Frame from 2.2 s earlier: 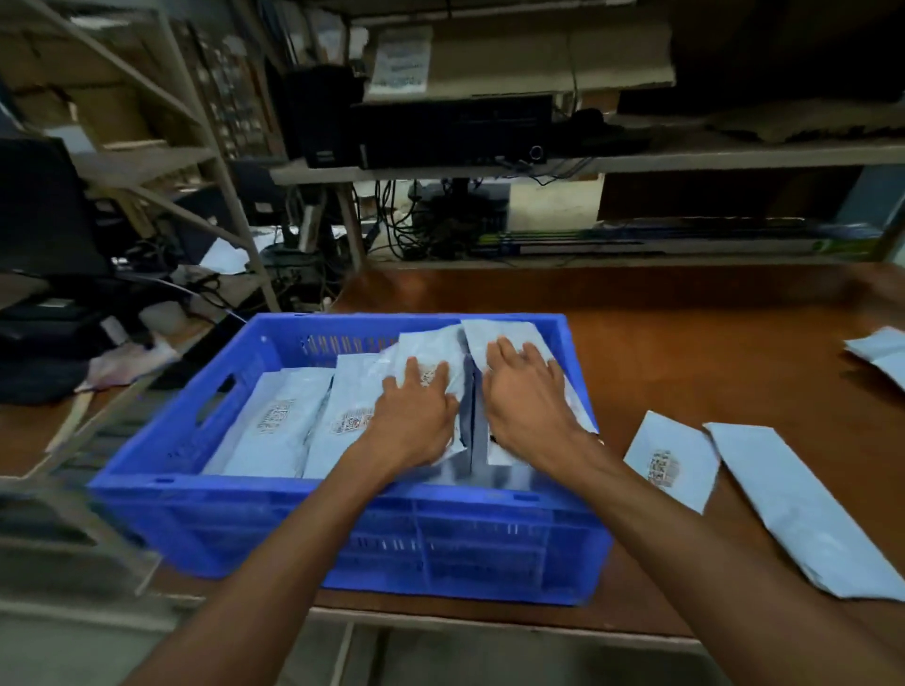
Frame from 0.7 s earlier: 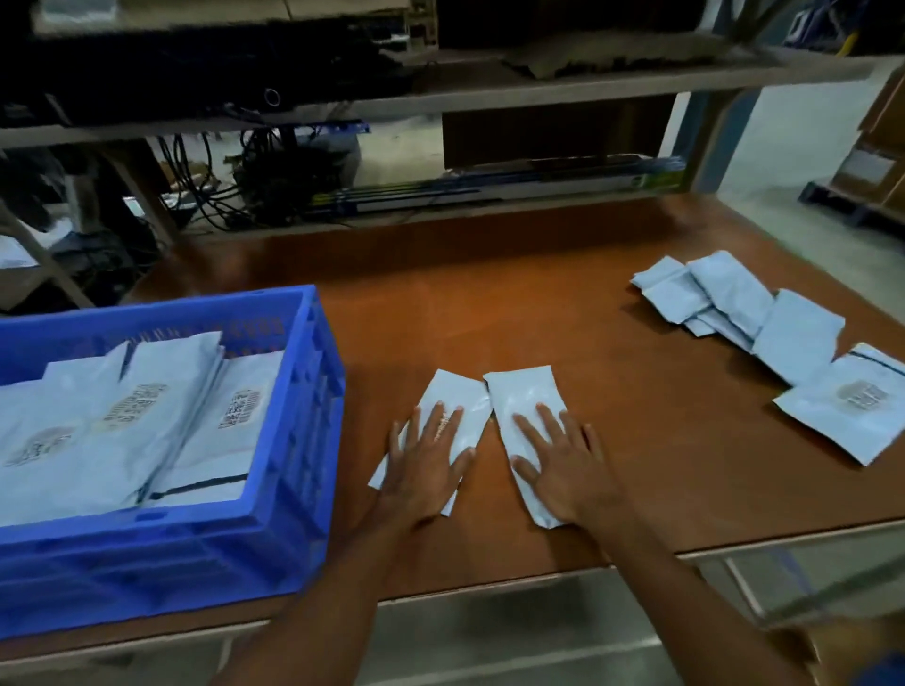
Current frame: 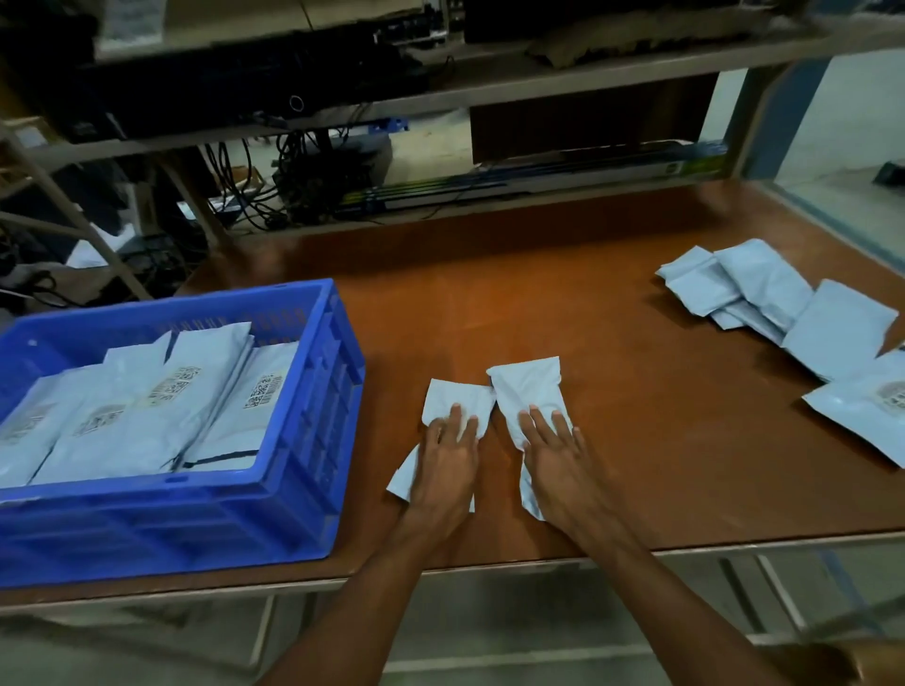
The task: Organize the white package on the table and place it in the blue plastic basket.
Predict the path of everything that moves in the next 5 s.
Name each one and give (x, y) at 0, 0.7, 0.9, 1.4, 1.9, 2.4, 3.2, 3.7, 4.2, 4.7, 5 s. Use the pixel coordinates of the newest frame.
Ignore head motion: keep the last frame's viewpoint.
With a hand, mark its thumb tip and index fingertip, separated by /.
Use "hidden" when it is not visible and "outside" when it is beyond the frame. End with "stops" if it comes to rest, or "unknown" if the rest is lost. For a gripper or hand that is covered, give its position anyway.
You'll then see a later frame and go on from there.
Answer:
small white labelled package: (445, 438) (23, 339) (75, 391) (132, 401) (126, 391) stops
long white package: (534, 431) (141, 327) (207, 375) (238, 395) (248, 404) stops
small white package: (703, 287) (703, 287) (703, 287) (703, 287) (703, 287) (703, 287) (689, 278) (510, 368) (431, 430) stops
long plain white package: (765, 280) (765, 280) (765, 280) (765, 280) (765, 280) (765, 280) (742, 296) (554, 381) (522, 389) (540, 396) (537, 395)
plain white package: (839, 328) (839, 328) (839, 328) (839, 328) (839, 328) (839, 328) (821, 326) (618, 392) (600, 410) (630, 400) (650, 393)
white package with black stripe: (870, 405) (870, 405) (870, 405) (870, 405) (870, 405) (870, 405) (900, 388) (715, 435) (682, 464) (722, 458) (756, 445)
left hand: (468, 482)/(463, 443) (28, 344)/(40, 322) (63, 379)/(82, 365) (113, 420)/(158, 394) (321, 326)/(327, 290) (682, 368)/(677, 336) (745, 315)/(740, 279) (529, 388)/(529, 359) (463, 445)/(444, 398) stops
right hand: (521, 512)/(526, 435) (162, 331)/(192, 307) (210, 379)/(240, 358) (216, 402)/(250, 373) (419, 306)/(416, 282) (789, 364)/(821, 339) (762, 344)/(792, 315) (592, 424)/(595, 387) (514, 428)/(525, 395) (614, 436)/(621, 392) (561, 422)/(564, 388)

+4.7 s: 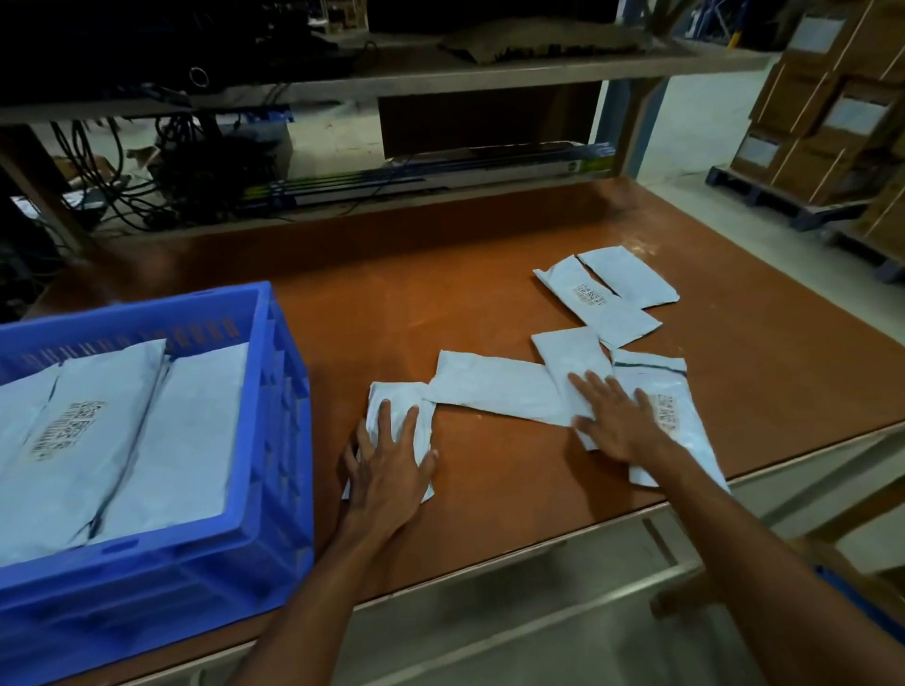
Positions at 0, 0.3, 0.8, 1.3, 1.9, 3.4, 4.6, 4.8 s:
small white package: (394, 436) (393, 433) (398, 429) (403, 425) outside hidden hidden hidden
long plain white package: (499, 386) (497, 385) (484, 402) (489, 436) (184, 289) (187, 427) stops
plain white package: (580, 379) (593, 371) (593, 371) (593, 371) (593, 371) (593, 371) (512, 404) (511, 415)
white package with black stripe: (667, 420) (688, 404) (688, 404) (688, 404) (688, 404) (688, 404) (616, 411) (610, 419)
left hand: (435, 445)/(412, 401) (435, 440)/(409, 400) (433, 429)/(404, 388) (428, 424)/(412, 387) outside (514, 364)/(498, 335) (560, 408)/(539, 373) (562, 414)/(533, 389)
right hand: (574, 414)/(573, 373) (527, 408)/(522, 375) (472, 429)/(478, 391) (462, 424)/(467, 399) (145, 272)/(170, 206) (598, 372)/(596, 356) (596, 409)/(582, 376) (590, 416)/(576, 385)

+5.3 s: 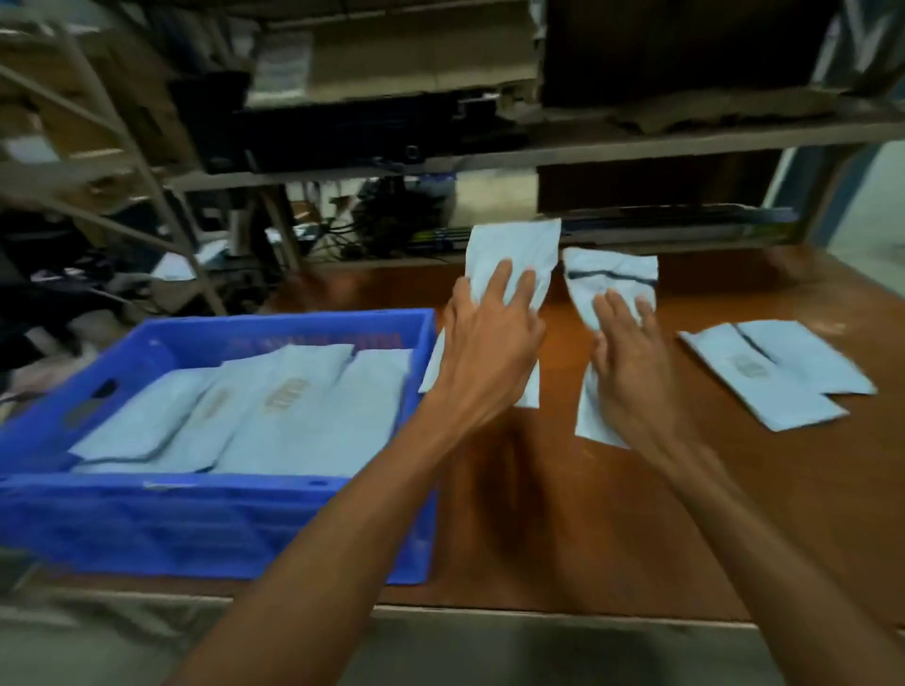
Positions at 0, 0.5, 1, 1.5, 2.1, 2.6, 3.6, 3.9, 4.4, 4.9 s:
plain white package: (498, 308) (138, 381) (140, 410) (141, 414) hidden hidden hidden hidden hidden (129, 416)
white package with black stripe: (612, 339) (269, 369) (241, 410) (246, 413) (228, 402) stops
white package with barcode label: (756, 375) (756, 375) (756, 375) (756, 375) (756, 375) (738, 371) (645, 417) (656, 430) (591, 321) (233, 342)
short plain white package: (809, 355) (809, 355) (809, 355) (809, 355) (809, 355) (791, 350) (746, 438) (740, 444) (684, 354) (336, 330)
left hand: (530, 306)/(527, 268) (152, 367)/(166, 342) (147, 396)/(158, 372) (172, 396)/(178, 364) (576, 407)/(574, 381) (792, 393)/(774, 359) (693, 422)/(667, 382) (698, 437)/(683, 410) (621, 327)/(611, 297) (229, 350)/(230, 322)
right hand: (602, 334)/(599, 298) (221, 358)/(244, 337) (179, 398)/(214, 386) (189, 402)/(218, 372) (650, 425)/(644, 417) (805, 375)/(816, 354) (721, 418)/(743, 394) (722, 435)/(733, 412) (667, 363)/(680, 327) (295, 337)/(319, 298)

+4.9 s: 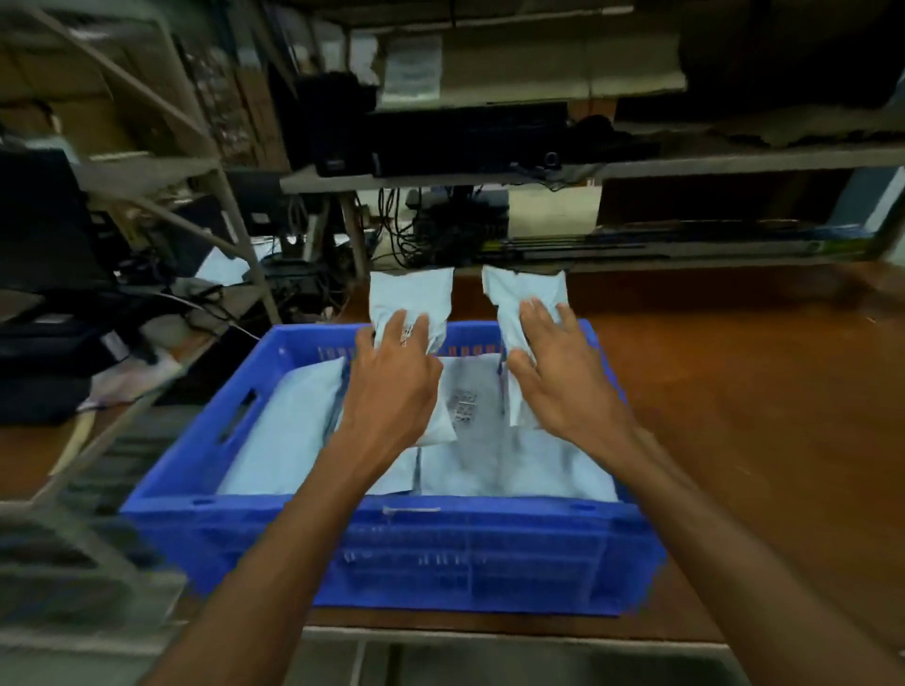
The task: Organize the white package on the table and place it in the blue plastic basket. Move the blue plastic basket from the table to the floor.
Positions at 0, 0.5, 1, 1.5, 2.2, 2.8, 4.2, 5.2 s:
blue plastic basket: (396, 470) (396, 470) (396, 470) (396, 470) (457, 459) (647, 476) hidden outside
white package with barcode label: (410, 351) (390, 410) (389, 417) outside stops
short plain white package: (527, 339) (454, 412) (457, 422) outside stops
left hand: (426, 360)/(419, 330) (410, 400)/(388, 373) (413, 418)/(408, 383) (287, 395)/(271, 348) (240, 410)/(247, 355) (449, 380)/(456, 321) unknown
right hand: (512, 347)/(522, 305) (434, 396)/(461, 357) (423, 433)/(438, 393) (593, 379)/(606, 338) (598, 405)/(594, 352) outside unknown

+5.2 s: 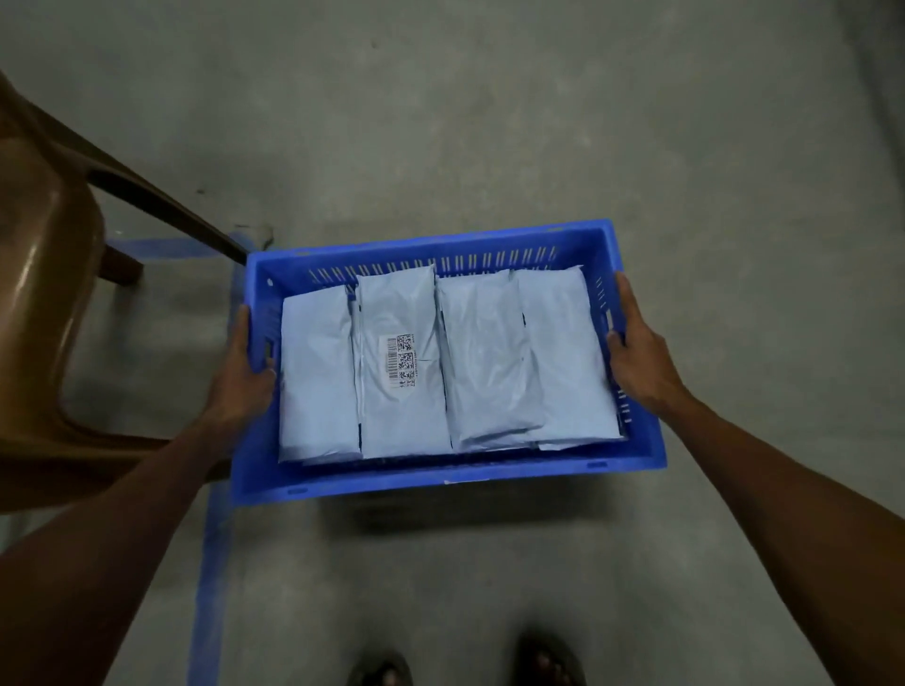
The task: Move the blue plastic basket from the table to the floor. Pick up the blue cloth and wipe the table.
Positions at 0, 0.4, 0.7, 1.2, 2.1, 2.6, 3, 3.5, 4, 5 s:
left hand: (267, 374)/(247, 308) (285, 386)/(265, 331) (46, 427)/(72, 351) outside unknown
right hand: (617, 333)/(623, 271) (590, 360)/(602, 301) (317, 287)/(294, 233) outside unknown

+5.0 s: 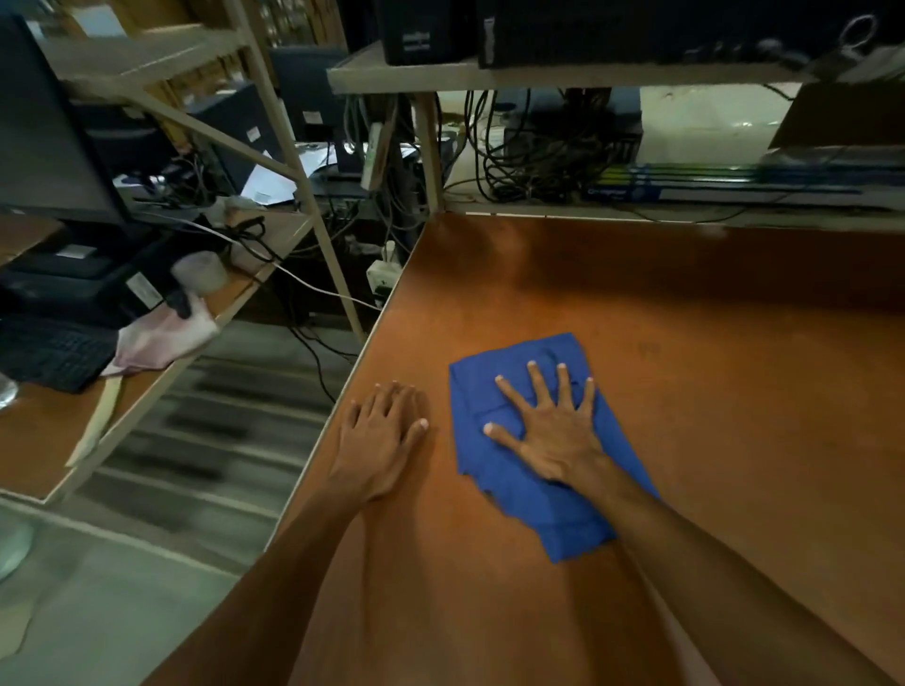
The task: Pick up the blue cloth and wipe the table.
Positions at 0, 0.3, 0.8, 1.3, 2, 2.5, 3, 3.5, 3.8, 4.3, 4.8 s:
blue cloth: (544, 438) (501, 379) (487, 298) (579, 353) (471, 421) (530, 418) (462, 560) (475, 619) outside outside (680, 665)
left hand: (421, 417)/(408, 386) (413, 361)/(400, 333) (415, 356)/(403, 327) (417, 357)/(404, 330) (386, 412)/(377, 376) (384, 412)/(382, 381) (362, 470)/(367, 431) (350, 500)/(356, 465) (350, 499)/(358, 467) (366, 573)/(370, 499) (474, 545)/(472, 476)
right hand: (490, 429)/(501, 377) (461, 361)/(464, 326) (453, 283)/(466, 263) (540, 327)/(561, 301) (428, 401)/(433, 362) (484, 392)/(502, 356) (402, 546)/(404, 481) (411, 581)/(435, 513) outside/(339, 613) outside/(527, 627) (609, 611)/(627, 536)

